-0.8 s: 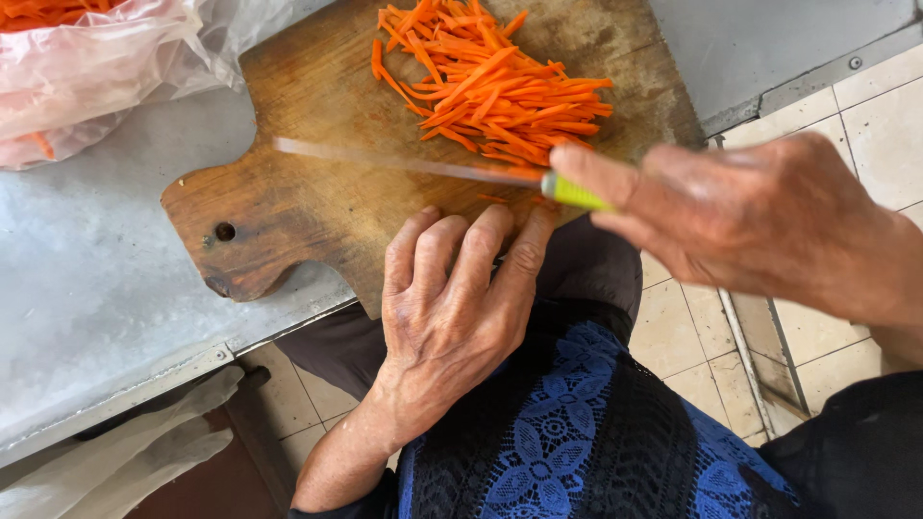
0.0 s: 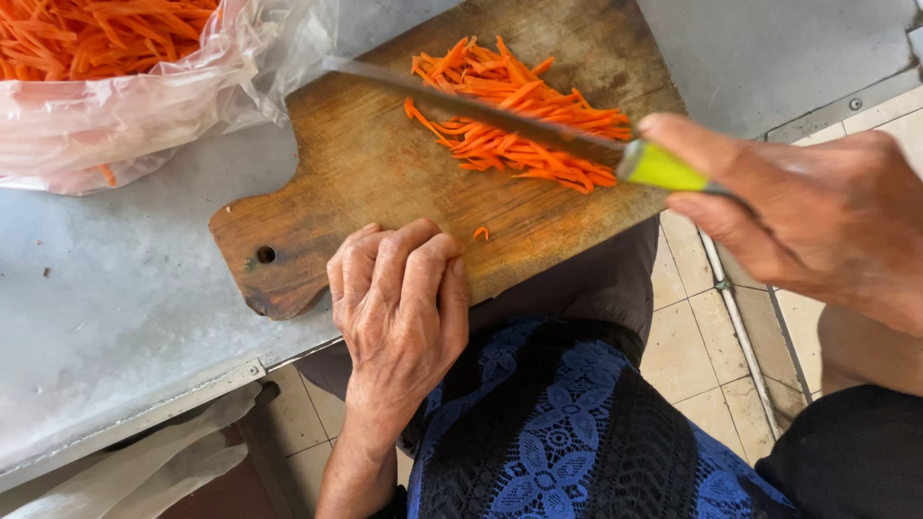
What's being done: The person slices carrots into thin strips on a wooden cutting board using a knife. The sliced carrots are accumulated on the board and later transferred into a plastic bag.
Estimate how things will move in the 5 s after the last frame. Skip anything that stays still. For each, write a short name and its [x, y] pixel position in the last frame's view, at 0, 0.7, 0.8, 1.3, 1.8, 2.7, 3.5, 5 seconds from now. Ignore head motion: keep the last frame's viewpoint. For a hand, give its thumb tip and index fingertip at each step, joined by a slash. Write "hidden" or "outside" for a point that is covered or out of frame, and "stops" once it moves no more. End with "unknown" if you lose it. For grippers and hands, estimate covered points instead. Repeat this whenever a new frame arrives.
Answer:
kitchen knife with green handle: [584, 147] [553, 137] [562, 152] [566, 190] [766, 12] outside [608, 177] [592, 212]
pile of thin carrot strips: [516, 115] [583, 108] stops
small carrot slice: [543, 158] [570, 117] [579, 134] hidden hidden hidden [527, 244] [504, 210]
left hand: [457, 250]/[454, 239] [560, 234]/[562, 149] [596, 258]/[603, 157] [489, 117]/[498, 57] [505, 102]/[507, 87] [545, 150]/[543, 127] [506, 245]/[516, 230] [488, 257]/[506, 208]
right hand: [669, 216]/[647, 133] [645, 165]/[669, 98] [645, 182]/[662, 122] [667, 218]/[677, 167] [789, 96]/[798, 41] [742, 66]/[741, 8] [707, 248]/[675, 174] [692, 255]/[644, 181]

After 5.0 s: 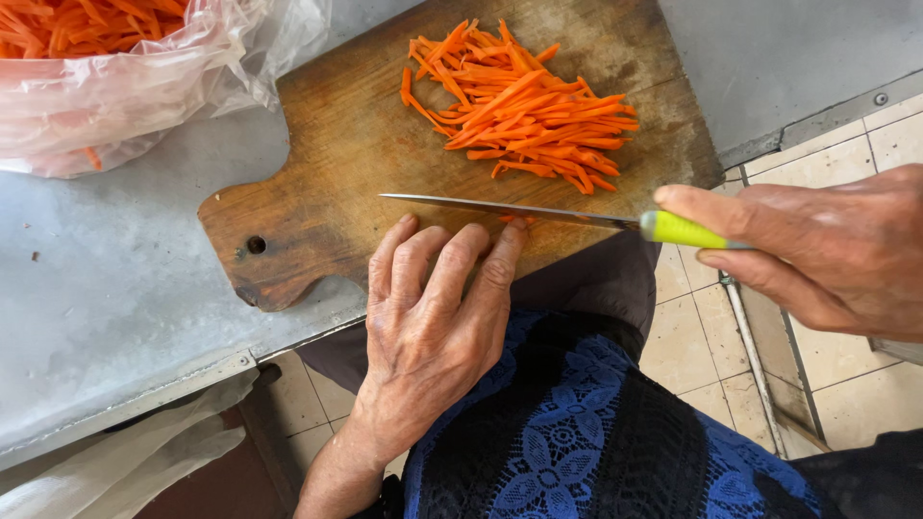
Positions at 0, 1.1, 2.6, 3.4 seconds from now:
kitchen knife with green handle: [606, 221] [709, 118] [685, 164] [679, 131]
pile of thin carrot strips: [519, 110] [519, 110] [551, 116] [573, 61]
left hand: [495, 268]/[515, 219] [501, 260]/[500, 247] [605, 164]/[611, 32] [637, 66]/[626, 30]
right hand: [711, 269]/[663, 191] [794, 208]/[799, 122] [762, 249]/[739, 163] [765, 204]/[708, 127]

